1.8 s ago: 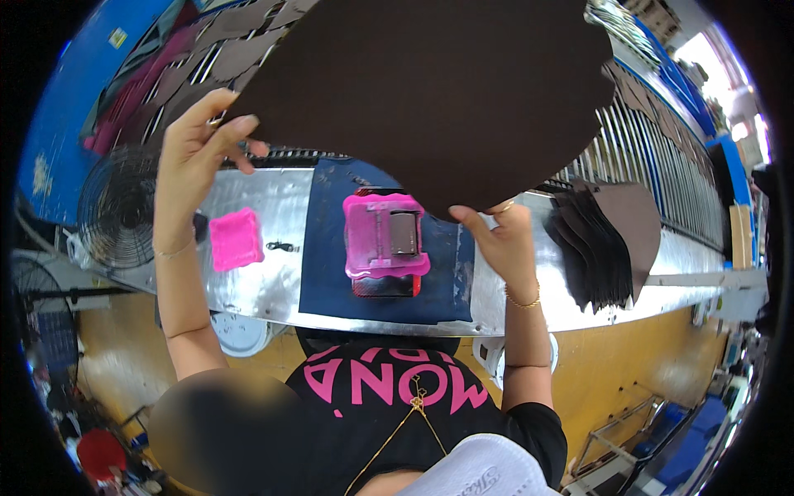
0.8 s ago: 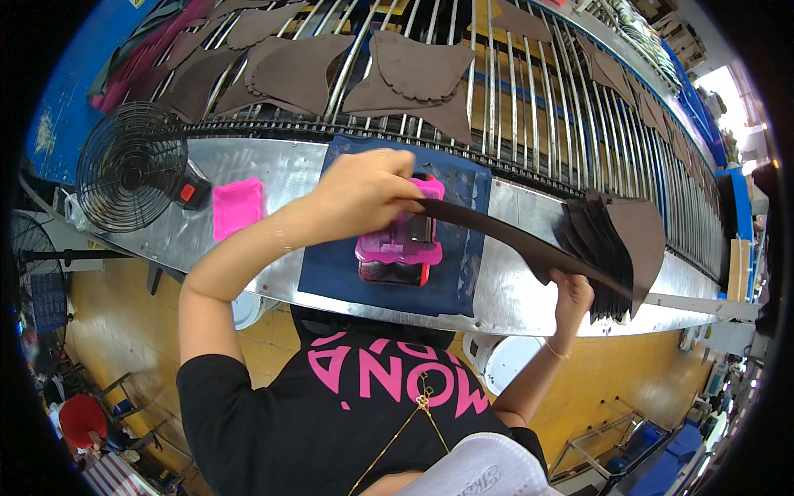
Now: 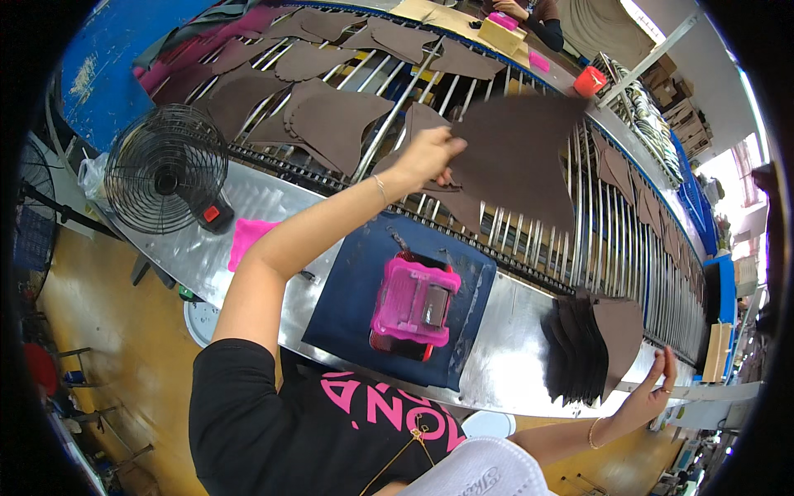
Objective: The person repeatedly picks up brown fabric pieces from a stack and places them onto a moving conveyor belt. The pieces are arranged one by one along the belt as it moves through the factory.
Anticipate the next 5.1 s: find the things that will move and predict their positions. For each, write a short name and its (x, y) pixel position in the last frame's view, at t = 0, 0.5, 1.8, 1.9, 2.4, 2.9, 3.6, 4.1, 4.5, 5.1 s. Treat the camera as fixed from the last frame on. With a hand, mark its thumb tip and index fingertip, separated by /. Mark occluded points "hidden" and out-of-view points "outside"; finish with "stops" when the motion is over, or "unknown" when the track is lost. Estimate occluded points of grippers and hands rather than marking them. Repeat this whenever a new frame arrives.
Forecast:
brown scalloped fabric piece: (521, 155) (403, 85) (388, 84) stops
brown scalloped fabric piece: (619, 335) (619, 335) (615, 323) (626, 329) (496, 207) (433, 234) (595, 337) (500, 159) (441, 156) (440, 161)
left hand: (463, 143)/(463, 148) (393, 103)/(394, 99) (371, 115)/(386, 113) (409, 145)/(421, 142) (360, 184)/(366, 179) (300, 234)/(301, 231) (536, 323)/(545, 289) (455, 147)/(455, 137) (406, 147)/(397, 142) (406, 145)/(393, 128)
right hand: (663, 358)/(666, 350) (615, 378)/(613, 378) (617, 362)/(621, 365) (629, 364)/(634, 362) (500, 292)/(508, 276) (459, 306)/(462, 299) (615, 392)/(612, 391) (612, 381)/(621, 390) (616, 379)/(623, 389) (611, 368)/(619, 381)

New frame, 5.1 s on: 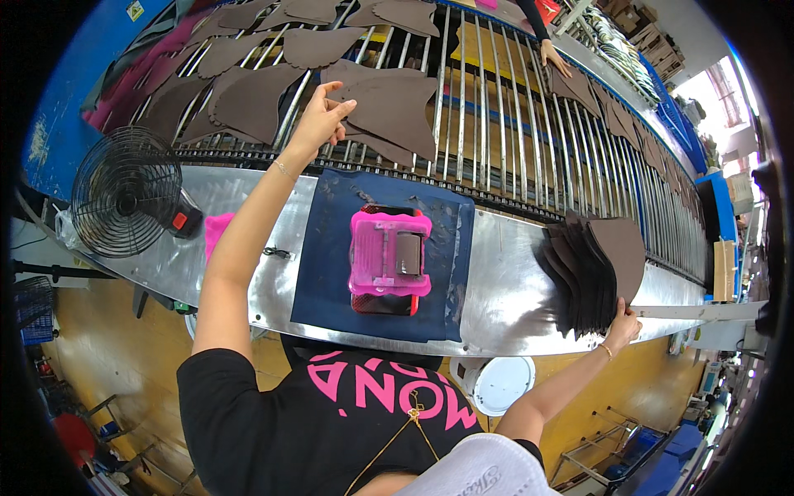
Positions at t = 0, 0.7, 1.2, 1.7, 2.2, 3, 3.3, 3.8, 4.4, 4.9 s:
brown scalloped fabric piece: (391, 107) (338, 106) stops
brown scalloped fabric piece: (619, 257) (639, 230) (418, 124) (401, 190) (547, 271) (486, 156) (466, 154) stops
brown scalloped fabric piece: hidden hidden (620, 259) (620, 259) (620, 259) (620, 259) (620, 259) (625, 261) (473, 114) (372, 143)
left hand: (356, 101)/(341, 88) (393, 131)/(385, 93) (293, 144)/(298, 132) (283, 217)/(282, 210) (427, 253)/(421, 243) (280, 177)/(277, 159) (318, 174)/(314, 183) (337, 184)/(327, 192) (303, 155)/(314, 150) (208, 207)/(211, 196)
right hand: (620, 299)/(630, 311) (654, 276)/(661, 274) (451, 238)/(460, 225) (457, 257)/(456, 251) (579, 310)/(581, 305) (538, 178)/(541, 174) (630, 256)/(639, 265) (634, 296)/(640, 305) (520, 219)/(522, 219) (407, 251)/(411, 239)

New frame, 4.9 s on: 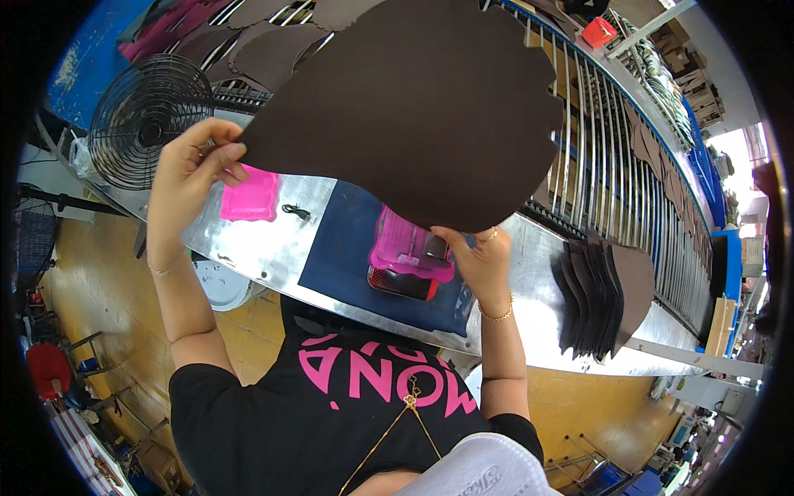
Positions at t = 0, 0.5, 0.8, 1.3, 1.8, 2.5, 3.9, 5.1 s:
brown scalloped fabric piece: (422, 118) (512, 261) (559, 291) (616, 157) (491, 111) (449, 106) stops
brown scalloped fabric piece: (635, 288) (635, 288) (635, 288) (635, 288) (635, 288) (633, 288) (553, 125) (567, 281)
left hand: (238, 149)/(243, 138) (399, 203)/(401, 194) (467, 239)/(469, 231) (419, 111)/(417, 86) (319, 129)/(314, 104) (365, 122)/(359, 137) (425, 154)/(425, 118) (455, 240)/(449, 227)
right hand: (435, 234)/(442, 223) (518, 285)/(523, 281) (571, 327)/(576, 323) (598, 211)/(596, 219) (519, 141)/(522, 146) (620, 330)/(622, 346) (601, 253)/(606, 239) (560, 325)/(567, 323)

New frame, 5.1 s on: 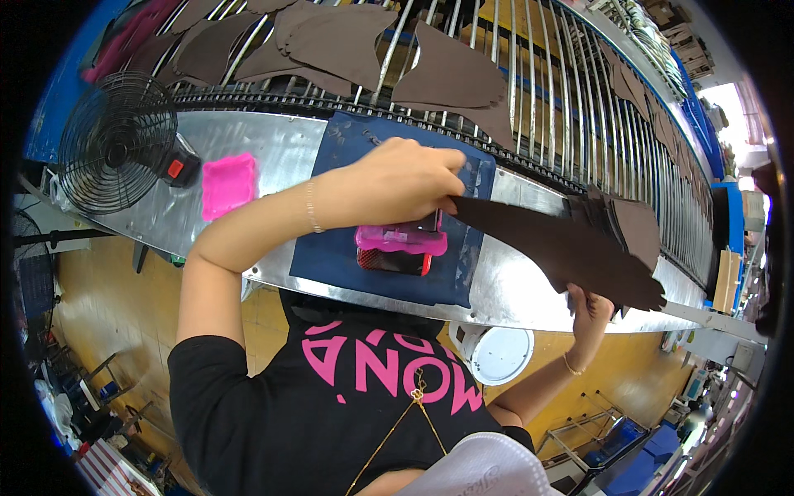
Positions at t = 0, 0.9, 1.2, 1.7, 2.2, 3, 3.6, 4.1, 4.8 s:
brown scalloped fabric piece: (573, 250) (520, 70) (464, 50) (412, 28) stops
brown scalloped fabric piece: (639, 229) (639, 229) (639, 229) (639, 229) (640, 244) (612, 77) (374, 116) (526, 215) (636, 172)
right hand: (568, 288)/(575, 286) (515, 109)/(511, 104) (480, 82)/(478, 85) (648, 253)/(650, 266) (628, 281)/(632, 306) (608, 211)/(603, 219) (435, 199)/(437, 183) (516, 240)/(522, 230) (684, 239)/(691, 226)

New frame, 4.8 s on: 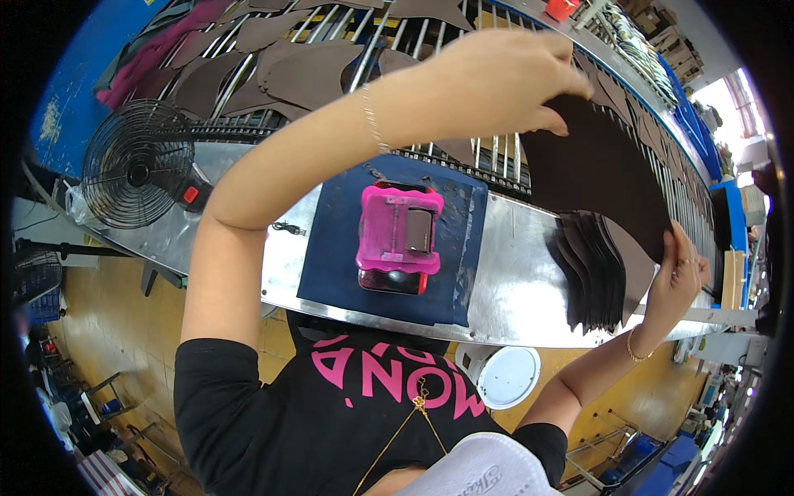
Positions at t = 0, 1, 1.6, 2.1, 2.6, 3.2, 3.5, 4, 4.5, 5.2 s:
brown scalloped fabric piece: (595, 174) (360, 18) (346, 22) stops
brown scalloped fabric piece: (633, 263) (633, 263) (641, 257) (479, 111) (394, 131) (547, 239) (602, 238) (453, 89) (418, 99) (400, 86)
brown scalloped fabric piece: hidden hidden hidden (632, 250) (632, 250) (632, 250) (632, 250) (632, 250) (634, 249) (645, 146)
left hand: (551, 130)/(570, 88) (352, 50)/(352, 51) (335, 27)/(325, 29) (354, 140)/(364, 120) (233, 173)/(232, 168) (413, 224)/(413, 213) (548, 224)/(535, 193) (411, 84)/(412, 75) (389, 99)/(365, 79) (451, 110)/(448, 84)
right hand: (668, 235)/(673, 221) (630, 302)/(635, 319) (648, 297)/(652, 307) (549, 213)/(548, 207) (429, 222)/(429, 213) (546, 280)/(550, 275) (643, 313)/(646, 306) (625, 301)/(634, 313) (621, 302)/(628, 317) (657, 261)/(657, 249)

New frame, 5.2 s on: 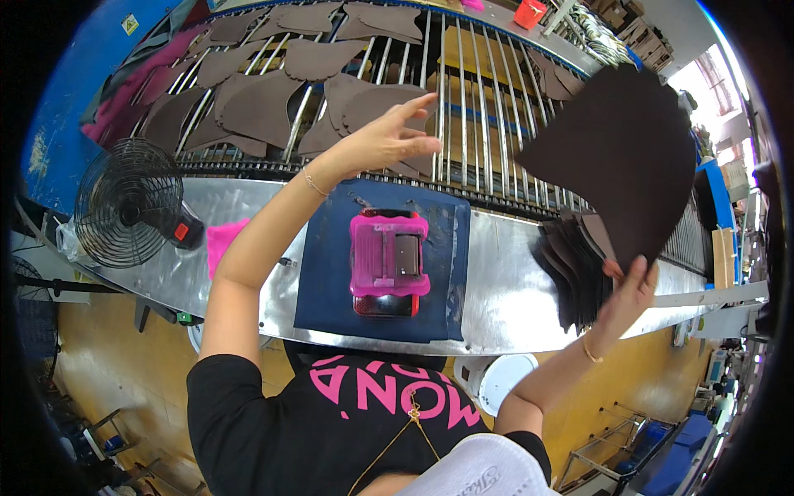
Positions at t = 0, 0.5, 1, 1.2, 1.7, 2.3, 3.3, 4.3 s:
brown scalloped fabric piece: (385, 112) (385, 112) (385, 112) (385, 112) (385, 112) (385, 112) (369, 118) (358, 116)
brown scalloped fabric piece: (620, 155) (405, 126) (463, 221) (519, 250) (554, 158) (478, 137) (467, 137) (467, 137)
left hand: (432, 135)/(428, 108) (244, 149)/(245, 141) (339, 219)/(337, 215) (394, 235)/(394, 227) (418, 170)/(423, 145) (310, 163)/(313, 146) (329, 111)/(313, 112) (312, 119)/(300, 104)
right hand: (643, 259)/(642, 247) (424, 241)/(428, 231) (489, 271)/(489, 266) (528, 295)/(532, 295) (562, 239)/(569, 227) (486, 164)/(481, 173) (617, 295)/(625, 310) (614, 294)/(628, 308)

